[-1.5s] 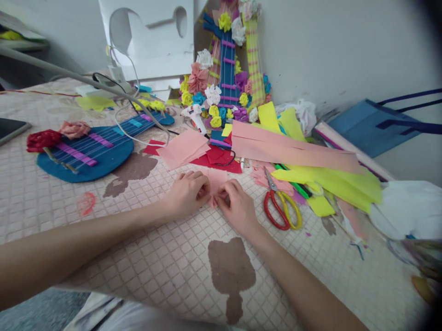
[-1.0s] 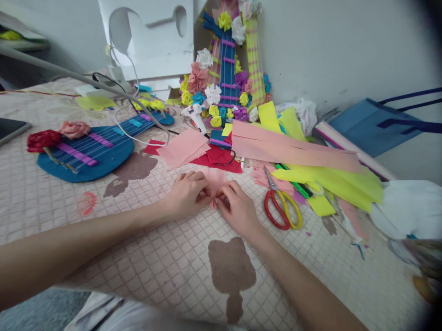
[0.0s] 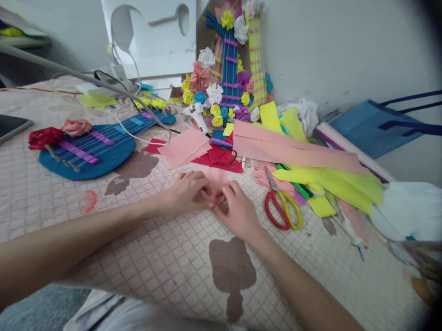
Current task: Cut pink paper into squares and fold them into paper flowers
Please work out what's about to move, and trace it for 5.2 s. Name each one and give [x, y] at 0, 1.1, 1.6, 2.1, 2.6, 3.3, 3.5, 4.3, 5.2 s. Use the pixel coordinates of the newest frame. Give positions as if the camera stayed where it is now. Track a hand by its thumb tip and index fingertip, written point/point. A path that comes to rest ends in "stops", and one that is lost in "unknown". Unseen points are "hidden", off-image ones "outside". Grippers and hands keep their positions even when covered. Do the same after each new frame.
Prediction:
left hand: [211, 205]/[208, 196] [206, 198]/[212, 193] [209, 202]/[212, 193] [209, 195]/[204, 196] [207, 195]/[207, 192] [210, 199]/[208, 196] [210, 199]/[208, 196] [209, 199]/[209, 191] [206, 196]/[204, 195]
right hand: [213, 204]/[218, 200] [213, 207]/[217, 195] [216, 205]/[218, 193] [221, 196]/[221, 198] [219, 196]/[220, 196] [219, 201]/[219, 194] [219, 202]/[218, 196] [221, 199]/[219, 192] [221, 198]/[219, 196]

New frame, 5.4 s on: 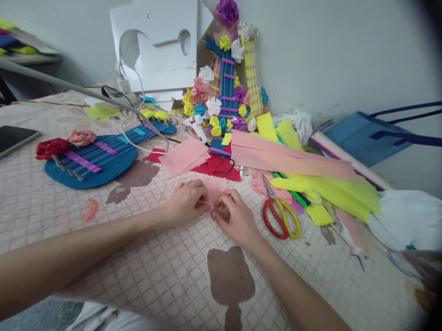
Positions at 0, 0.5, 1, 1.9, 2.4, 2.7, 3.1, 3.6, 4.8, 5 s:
left hand: [205, 205]/[204, 203] [205, 205]/[204, 204] [208, 206]/[209, 205] [211, 211]/[208, 202] [210, 209]/[207, 201] [206, 203]/[203, 195] [197, 187]/[196, 184] [205, 189]/[202, 176] [211, 187]/[206, 187] [208, 178]/[208, 185]
right hand: [215, 212]/[217, 210] [213, 214]/[216, 209] [214, 217]/[216, 209] [232, 202]/[229, 198] [212, 217]/[211, 211] [211, 217]/[210, 211] [226, 203]/[224, 200] [225, 191]/[228, 186] [225, 198]/[228, 198] [235, 190]/[235, 192]

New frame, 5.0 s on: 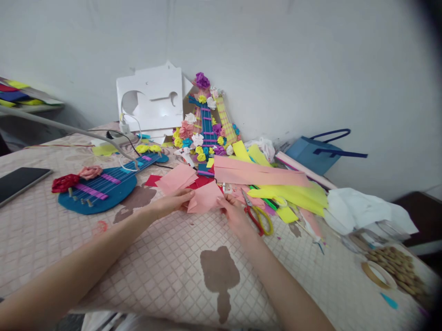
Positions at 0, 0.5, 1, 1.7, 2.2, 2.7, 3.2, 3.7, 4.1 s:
pink paper square: [206, 199] [206, 208] [204, 214] [204, 213] [202, 214] [207, 220] stops
left hand: [196, 192]/[198, 199] [199, 206]/[191, 208] [197, 203]/[195, 196] [187, 202]/[199, 200] [199, 228]/[205, 211] [197, 223]/[196, 226] [196, 225]/[195, 227] [198, 223]/[195, 223] [198, 222]/[196, 223]
right hand: [217, 200]/[218, 202] [219, 198]/[218, 196] [213, 211]/[217, 204] [221, 217]/[213, 210] [215, 214]/[213, 214] [224, 225]/[213, 224] [216, 227]/[214, 230] [211, 224]/[213, 226] [209, 223]/[210, 224]

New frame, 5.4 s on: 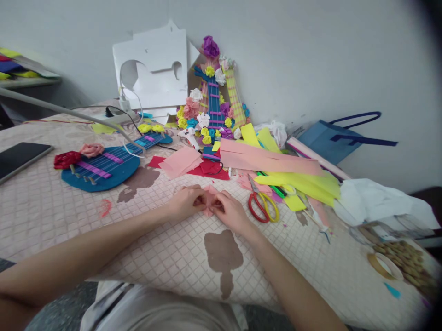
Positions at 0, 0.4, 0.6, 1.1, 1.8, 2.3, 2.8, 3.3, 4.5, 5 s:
left hand: [202, 206]/[203, 206] [203, 206]/[203, 205] [203, 206]/[204, 205] [203, 206]/[203, 205] [206, 219]/[204, 206] [204, 209]/[204, 204] [201, 207]/[202, 205] [204, 208]/[207, 204] [204, 208]/[208, 206] [199, 200]/[204, 198]
right hand: [214, 208]/[211, 204] [214, 207]/[213, 206] [214, 208]/[213, 207] [214, 208]/[213, 205] [212, 218]/[214, 210] [214, 209]/[211, 200] [214, 207]/[214, 206] [215, 206]/[214, 204] [210, 211]/[211, 193] [207, 215]/[211, 192]

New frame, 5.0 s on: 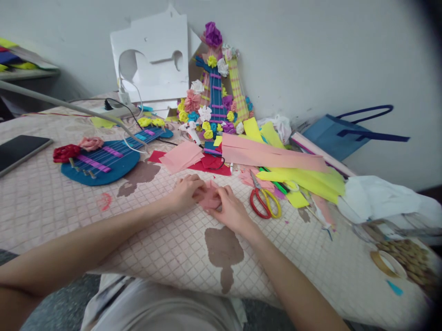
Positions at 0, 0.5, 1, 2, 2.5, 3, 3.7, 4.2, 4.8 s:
left hand: [200, 195]/[204, 193] [210, 204]/[212, 209] [207, 205]/[209, 210] [195, 184]/[194, 185] [203, 185]/[201, 186] [202, 193]/[203, 190] [201, 198]/[203, 200] [201, 198]/[204, 199] [206, 201]/[208, 201]
right hand: [208, 210]/[212, 187] [207, 210]/[212, 191] [225, 200]/[228, 194] [224, 193]/[223, 194] [221, 189]/[221, 190] [220, 194]/[220, 195] [215, 203]/[215, 201] [215, 203]/[215, 202] [214, 205]/[214, 199]

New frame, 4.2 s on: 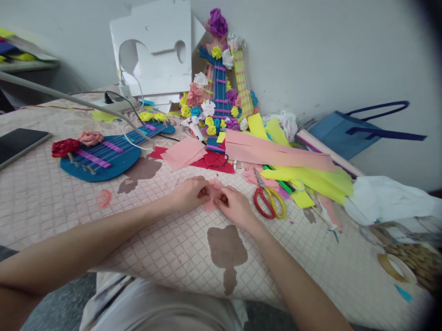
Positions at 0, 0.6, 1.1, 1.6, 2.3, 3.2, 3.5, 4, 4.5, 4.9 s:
left hand: [204, 196]/[207, 197] [209, 200]/[211, 199] [208, 200]/[211, 199] [205, 196]/[205, 198] [208, 196]/[211, 197] [206, 197]/[209, 199] [204, 195]/[207, 197] [197, 188]/[195, 183] [208, 201]/[209, 201] [206, 182]/[205, 183]
right hand: [218, 201]/[218, 201] [217, 203]/[217, 197] [213, 207]/[215, 195] [216, 202]/[217, 200] [218, 201]/[215, 198] [210, 207]/[215, 201] [209, 209]/[215, 201] [209, 209]/[215, 200] [215, 204]/[219, 198] [231, 188]/[230, 190]

